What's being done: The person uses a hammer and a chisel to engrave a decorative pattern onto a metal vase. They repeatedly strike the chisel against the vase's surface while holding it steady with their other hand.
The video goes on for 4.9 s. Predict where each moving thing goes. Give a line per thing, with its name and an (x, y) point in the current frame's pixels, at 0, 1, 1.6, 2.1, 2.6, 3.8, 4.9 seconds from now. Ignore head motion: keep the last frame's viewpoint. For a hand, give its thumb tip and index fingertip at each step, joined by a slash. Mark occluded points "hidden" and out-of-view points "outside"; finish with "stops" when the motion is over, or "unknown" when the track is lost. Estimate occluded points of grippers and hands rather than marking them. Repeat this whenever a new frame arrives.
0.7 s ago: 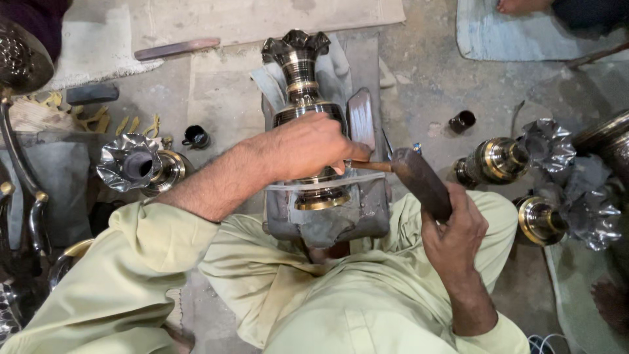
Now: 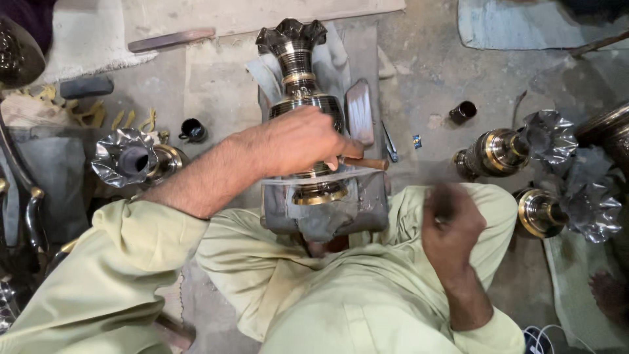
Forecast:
dark wooden mallet stick: (441, 204) (439, 177) (418, 174) (403, 123) (407, 115) (413, 167) (423, 136)
small chisel with orange-brown handle: (361, 162) (364, 157) (331, 123) (294, 135) (333, 135) (337, 99) (353, 140)
left hand: (323, 161)/(354, 154) (335, 156)/(363, 146) (322, 139)/(329, 128) (311, 149)/(300, 136) (324, 149)/(326, 130) (337, 139)/(330, 111) (321, 156)/(346, 135)
right hand: (428, 203)/(445, 188) (428, 194)/(444, 173) (426, 195)/(432, 167) (414, 143)/(424, 120) (440, 126)/(435, 99) (406, 195)/(414, 183) (436, 151)/(446, 123)

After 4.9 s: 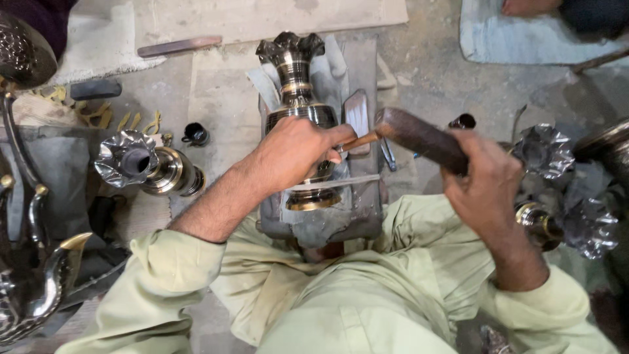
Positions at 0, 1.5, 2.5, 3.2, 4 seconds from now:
dark wooden mallet stick: (428, 142) (413, 117) (459, 133) (411, 107) (366, 105)
small chisel with orange-brown handle: (356, 144) (337, 137) (353, 134) (336, 126) (297, 143)
left hand: (323, 158)/(349, 138) (328, 154)/(328, 136) (339, 153)/(346, 130) (326, 147)/(323, 131) (314, 149)/(298, 142)
right hand: (440, 157)/(452, 130) (444, 135)/(440, 109) (416, 162)/(429, 147) (429, 130)/(436, 109) (414, 106)/(414, 77)

